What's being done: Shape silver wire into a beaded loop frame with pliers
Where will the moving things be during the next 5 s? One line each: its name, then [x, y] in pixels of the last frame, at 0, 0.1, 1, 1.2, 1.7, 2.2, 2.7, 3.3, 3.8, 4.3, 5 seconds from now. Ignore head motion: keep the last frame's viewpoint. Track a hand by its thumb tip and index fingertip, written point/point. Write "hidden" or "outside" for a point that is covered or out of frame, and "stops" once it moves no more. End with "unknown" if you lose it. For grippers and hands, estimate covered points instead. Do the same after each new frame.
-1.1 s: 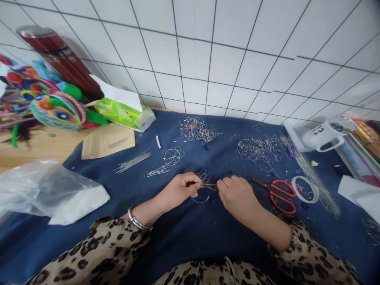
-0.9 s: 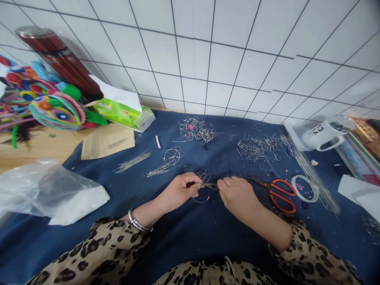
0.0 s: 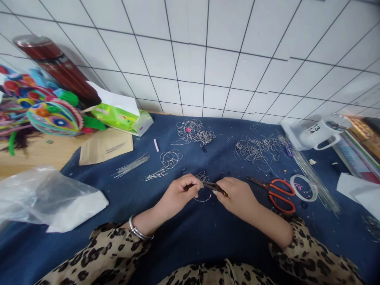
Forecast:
yellow-handled pliers: [216, 188] [214, 187] [213, 188] [213, 189] [214, 190] [214, 190] [215, 189] [224, 180] [223, 182] [216, 201] [216, 201]
right hand: [218, 190]/[220, 192] [219, 190]/[221, 191] [222, 191]/[223, 192] [222, 191]/[223, 193] [224, 191]/[224, 193] [223, 191]/[224, 195] [220, 193]/[223, 195] [220, 186]/[217, 189] [221, 188]/[221, 190] [216, 199]/[214, 223] [216, 199]/[215, 223]

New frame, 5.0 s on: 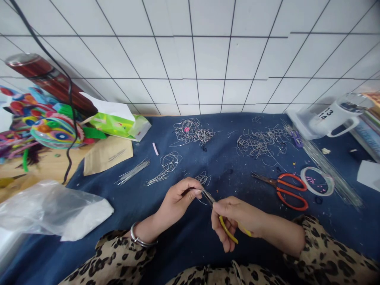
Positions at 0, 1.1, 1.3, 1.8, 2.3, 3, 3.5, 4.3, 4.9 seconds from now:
yellow-handled pliers: [216, 205] [216, 206] [221, 199] [223, 193] [225, 190] [218, 199] [221, 189] [219, 193] [216, 195]
silver wire loop with pink beads: [204, 196] [204, 198] [202, 199] [207, 208] [205, 203] [208, 212] [208, 214] [200, 209] [200, 204]
left hand: [199, 190]/[202, 189] [197, 190]/[202, 188] [195, 186]/[198, 187] [205, 198]/[205, 195] [203, 196]/[207, 197] [206, 204]/[208, 212] [209, 205]/[211, 203] [203, 194]/[201, 191] [202, 194]/[201, 192]
right hand: [215, 203]/[216, 229] [216, 203]/[216, 230] [217, 204]/[220, 221] [213, 205]/[214, 210] [215, 201]/[216, 205] [214, 205]/[211, 200] [213, 195]/[214, 199] [222, 197]/[225, 197] [226, 196]/[229, 197]

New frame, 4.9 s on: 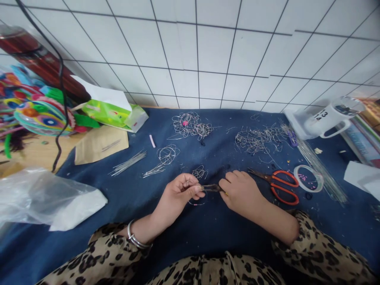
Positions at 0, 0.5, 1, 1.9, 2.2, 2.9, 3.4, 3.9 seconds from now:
yellow-handled pliers: [214, 188] [214, 190] [214, 190] [214, 191] [215, 191] [211, 184] [220, 175] [224, 173]
silver wire loop with pink beads: [197, 196] [197, 196] [198, 196] [198, 196] [198, 196] [198, 204] [207, 198] [211, 201]
left hand: [200, 186]/[199, 185] [200, 186]/[198, 185] [201, 188]/[199, 187] [202, 188]/[200, 188] [202, 188]/[200, 188] [201, 192]/[197, 186] [199, 187]/[201, 189] [201, 189]/[201, 195]
right hand: [223, 190]/[226, 190] [223, 189]/[226, 190] [223, 191]/[225, 191] [222, 192]/[224, 192] [222, 192]/[224, 192] [203, 191]/[199, 184] [211, 183]/[211, 183] [215, 182]/[216, 183]

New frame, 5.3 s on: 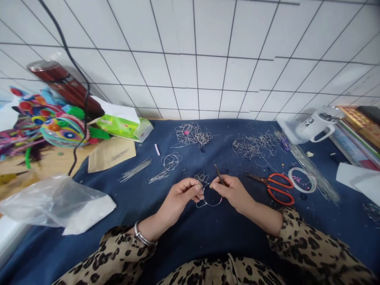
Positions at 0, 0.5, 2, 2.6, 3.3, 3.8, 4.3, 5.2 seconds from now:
yellow-handled pliers: [221, 178] [215, 190] [219, 180] [226, 192] [220, 186] [216, 183] [214, 185] [212, 182]
silver wire loop with pink beads: [212, 196] [208, 206] [204, 195] [187, 188] [186, 191] [187, 191] [190, 194] [192, 193]
left hand: [200, 186]/[202, 189] [204, 190]/[204, 197] [199, 185]/[199, 185] [188, 177]/[190, 179] [189, 178]/[188, 186] [189, 178]/[189, 185] [191, 178]/[191, 185] [192, 178]/[194, 182]
right hand: [214, 184]/[213, 188] [210, 195]/[213, 199] [214, 184]/[211, 191] [223, 188]/[217, 193] [214, 181]/[219, 194] [217, 184]/[224, 194] [216, 190]/[221, 189] [217, 189]/[219, 182]

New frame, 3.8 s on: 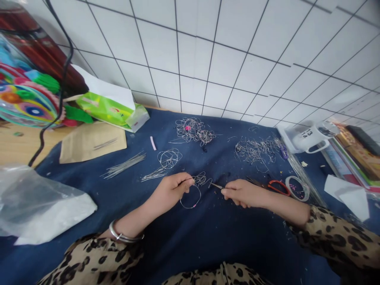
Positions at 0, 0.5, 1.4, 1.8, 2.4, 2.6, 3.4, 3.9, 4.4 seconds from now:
silver wire loop with pink beads: [191, 196] [194, 200] [196, 199] [197, 200] [202, 202] [203, 203] [203, 204] [201, 201] [200, 207]
left hand: [193, 181]/[192, 188] [196, 182]/[195, 190] [197, 182]/[197, 186] [198, 181]/[198, 187] [198, 182]/[202, 187] [199, 184]/[201, 190] [202, 190]/[202, 192] [199, 187]/[201, 191] [201, 193]/[202, 198]
right hand: [223, 190]/[228, 200] [222, 197]/[226, 195] [223, 195]/[223, 187] [221, 196]/[221, 191] [223, 195]/[224, 186] [223, 195]/[223, 186] [224, 196]/[227, 194] [226, 197]/[227, 190] [223, 199]/[224, 191]

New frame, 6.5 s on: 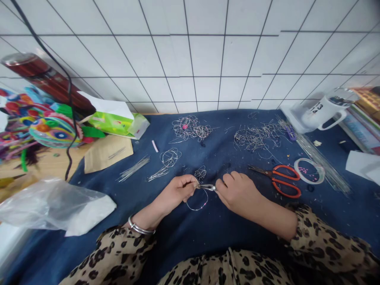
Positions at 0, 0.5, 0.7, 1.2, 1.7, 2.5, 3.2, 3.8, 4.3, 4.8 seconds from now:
silver wire loop with pink beads: [197, 199] [192, 203] [192, 204] [193, 203] [193, 205] [192, 204] [192, 204] [191, 206] [193, 201] [195, 202]
left hand: [198, 184]/[198, 190] [198, 189]/[199, 193] [198, 190]/[198, 194] [198, 187]/[199, 193] [197, 190]/[199, 195] [197, 189]/[198, 195] [196, 189]/[198, 195] [197, 193]/[197, 198] [197, 187]/[200, 192] [198, 189]/[200, 190]
right hand: [223, 188]/[221, 185] [219, 191]/[220, 186] [218, 192]/[218, 186] [218, 195]/[221, 190] [221, 192]/[222, 189] [219, 195]/[221, 192] [218, 195]/[220, 191] [217, 193]/[219, 188] [215, 192]/[216, 187] [214, 193]/[221, 195]

